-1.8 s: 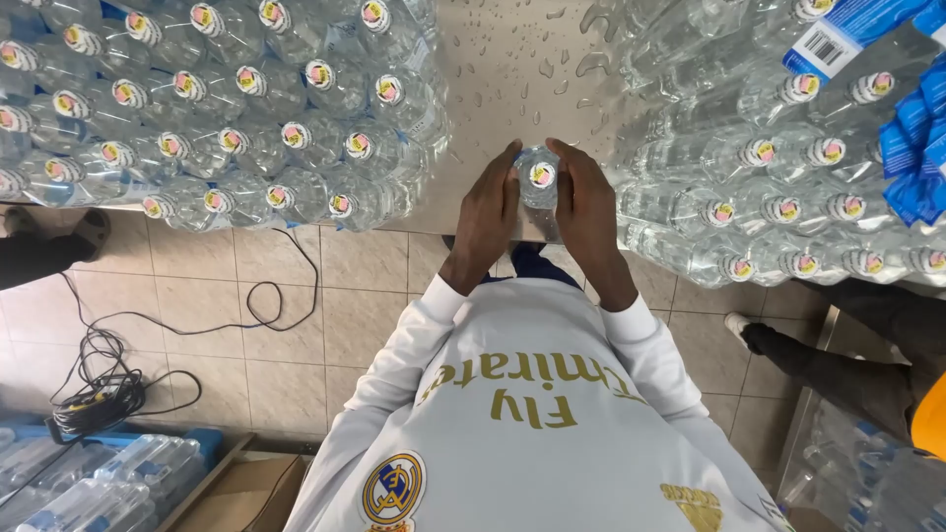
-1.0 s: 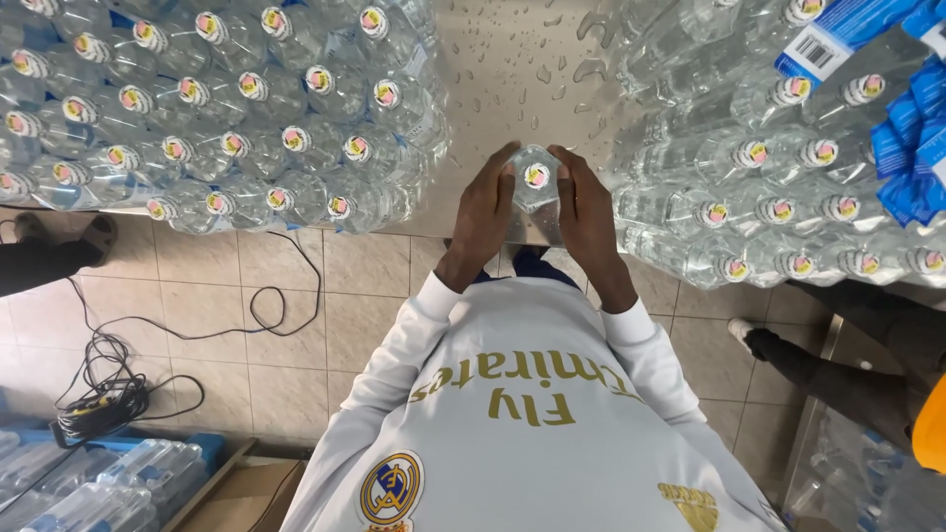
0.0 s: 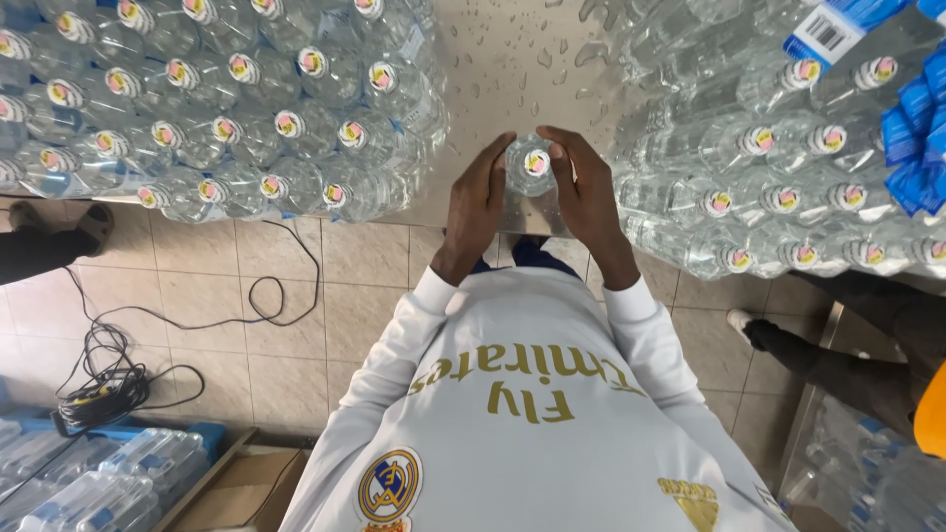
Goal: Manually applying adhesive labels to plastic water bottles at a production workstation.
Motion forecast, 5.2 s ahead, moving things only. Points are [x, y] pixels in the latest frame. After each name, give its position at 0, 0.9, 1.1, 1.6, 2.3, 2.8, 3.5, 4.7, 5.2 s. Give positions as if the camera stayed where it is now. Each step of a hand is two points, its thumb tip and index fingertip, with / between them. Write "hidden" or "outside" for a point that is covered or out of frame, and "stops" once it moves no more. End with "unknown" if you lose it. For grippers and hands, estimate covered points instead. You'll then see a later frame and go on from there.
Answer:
clear water bottle: [534, 167] [533, 164] [531, 165] [532, 167] outside outside stops
clear water bottle: hidden hidden hidden hidden hidden hidden [608, 74] hidden [532, 146]
blue and white label sleeve: [843, 22] [843, 22] [843, 22] [843, 22] [843, 22] [843, 22] [843, 22] [573, 128] [525, 185]
left hand: [498, 163]/[509, 131] [496, 175]/[508, 132] [494, 177]/[501, 140] [497, 175]/[501, 166] [430, 237]/[440, 220] [432, 238]/[447, 228] [489, 233]/[505, 230] [534, 140]/[554, 109] [513, 136]/[538, 173]
right hand: [555, 149]/[540, 126] [573, 161]/[559, 135] [580, 165]/[563, 145] [537, 204]/[553, 153] outside outside [620, 67]/[644, 51] [545, 197]/[547, 174] [529, 169]/[560, 178]

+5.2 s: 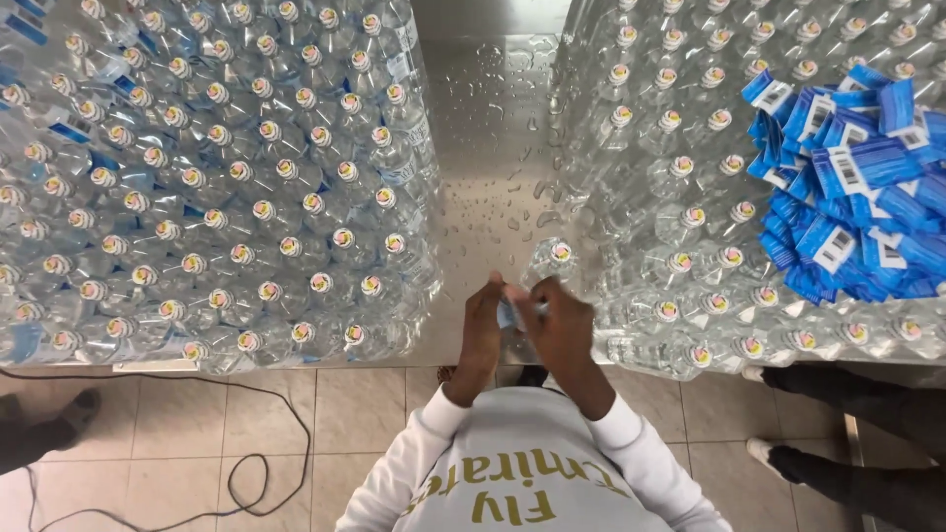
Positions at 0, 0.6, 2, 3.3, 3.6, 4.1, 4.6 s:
blue and white label sleeve: [510, 312] [533, 314] [527, 310] [549, 309] [536, 301] [545, 315] [549, 314]
left hand: [495, 276]/[519, 302] [522, 276]/[529, 321] [511, 285]/[524, 306] [521, 268]/[525, 303] [527, 312]/[519, 282] [512, 299]/[526, 300] [520, 294]/[524, 310]
right hand: [511, 298]/[536, 303] [537, 274]/[550, 300] [556, 275]/[557, 296] [526, 318]/[545, 281] [543, 312]/[559, 291] [567, 302]/[566, 301] [583, 289]/[574, 286]

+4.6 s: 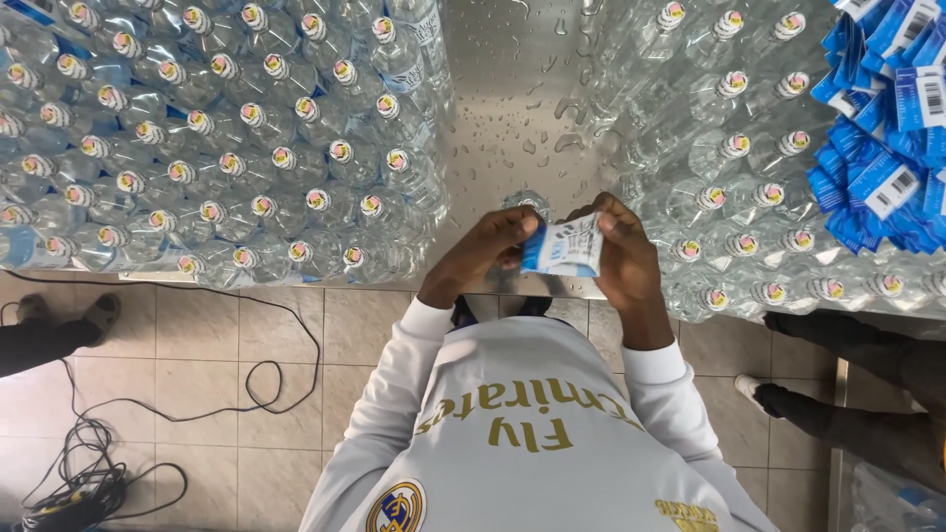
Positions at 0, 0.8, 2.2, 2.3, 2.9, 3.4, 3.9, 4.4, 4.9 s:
blue and white label sleeve: [563, 245] [547, 225] [533, 197] [536, 197] [539, 195] [526, 198] stops
left hand: [534, 222]/[537, 239] [510, 187]/[519, 195] [507, 207]/[535, 173] [508, 202]/[529, 172] [509, 198]/[518, 178] [507, 213]/[511, 186] [510, 195]/[513, 176] [509, 204]/[507, 176] [501, 197]/[503, 177]
right hand: [604, 220]/[594, 216] [589, 203]/[582, 205] [533, 247]/[525, 231] [542, 244]/[533, 231] [548, 221]/[547, 209] [553, 216]/[543, 178] [551, 200]/[539, 183] [549, 220]/[550, 182] [546, 211]/[550, 178]

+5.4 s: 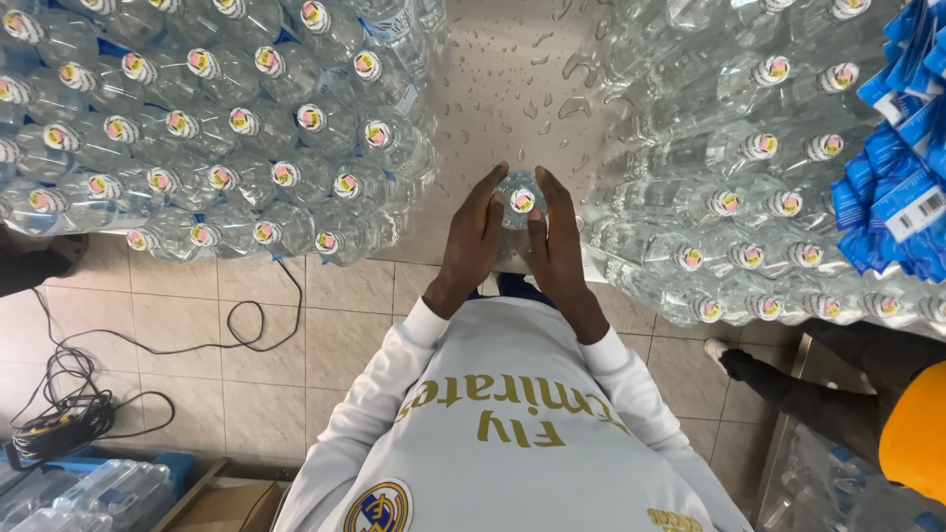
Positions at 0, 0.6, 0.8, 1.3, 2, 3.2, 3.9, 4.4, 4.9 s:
clear water bottle: [520, 202] [521, 202] [519, 203] [516, 204] [519, 206] [515, 201] [497, 152] outside outside
blue and white label sleeve: [520, 186] hidden hidden hidden hidden hidden [486, 155] outside hidden
left hand: [497, 197]/[504, 163] [495, 185]/[506, 164] [500, 193]/[506, 160] [485, 199]/[495, 167] [481, 201]/[493, 170] [479, 195]/[487, 186] [455, 202]/[454, 197] [434, 262]/[445, 264] [446, 237]/[455, 247]
right hand: [536, 213]/[540, 172] [516, 224]/[544, 168] [516, 228]/[543, 175] [517, 235]/[549, 180] [551, 212]/[545, 180] [496, 235]/[531, 197] [483, 177]/[525, 146] outside outside

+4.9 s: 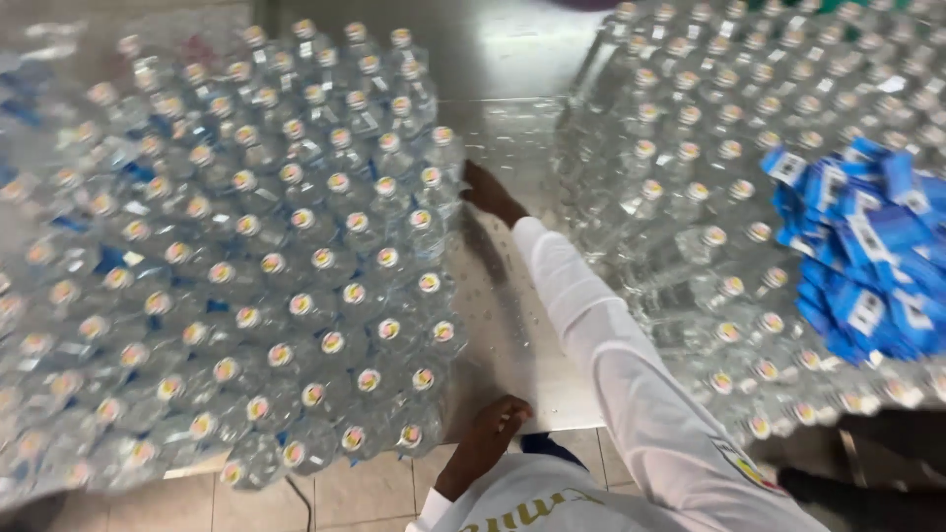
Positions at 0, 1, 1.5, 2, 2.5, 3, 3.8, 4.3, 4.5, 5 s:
clear water bottle: hidden [620, 282] [611, 337] stops
blue and white label sleeve: hidden hidden hidden [912, 259] [944, 273] outside [640, 374] [636, 379] [634, 381] [629, 386]
left hand: [525, 410]/[532, 417] [563, 415]/[571, 420] [594, 418]/[601, 417] [624, 414]/[631, 414] [678, 410]/[685, 413] [674, 416]/[678, 418] [608, 360]/[628, 372] [600, 344]/[611, 391] [612, 347]/[618, 391] [646, 382]/[624, 365]
right hand: [454, 194]/[455, 158] [622, 266]/[635, 258] [649, 333]/[648, 303] [896, 263]/[893, 263] outside [924, 294]/outside [639, 355]/[645, 358] [595, 387]/[605, 402] [606, 385]/[615, 398] [662, 345]/[659, 364]

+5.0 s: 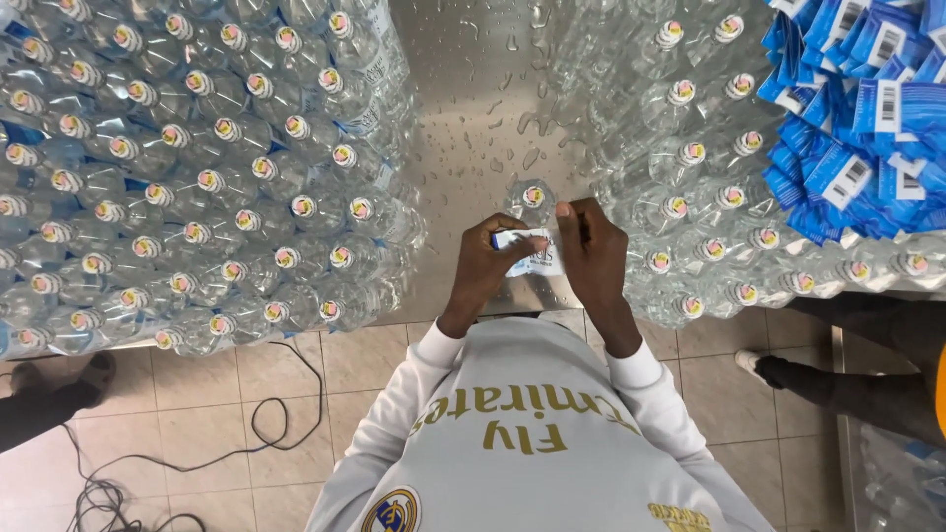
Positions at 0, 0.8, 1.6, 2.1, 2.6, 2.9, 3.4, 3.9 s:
blue and white label sleeve: [529, 251] [577, 256] [538, 195] [535, 188] [535, 187] [535, 182] [531, 188] hidden
left hand: [546, 246]/[531, 230] [533, 227]/[546, 261] [522, 187]/[532, 175] [517, 201]/[531, 167] [513, 188]/[514, 174] [516, 192]/[519, 164] [509, 195]/[507, 171] [506, 196]/[509, 172]
right hand: [563, 205]/[564, 228] [592, 209]/[586, 224] [539, 233]/[549, 230] [555, 199]/[555, 179] [555, 201]/[555, 173] [536, 216]/[556, 175] [540, 213]/[558, 179] [544, 213]/[557, 181]

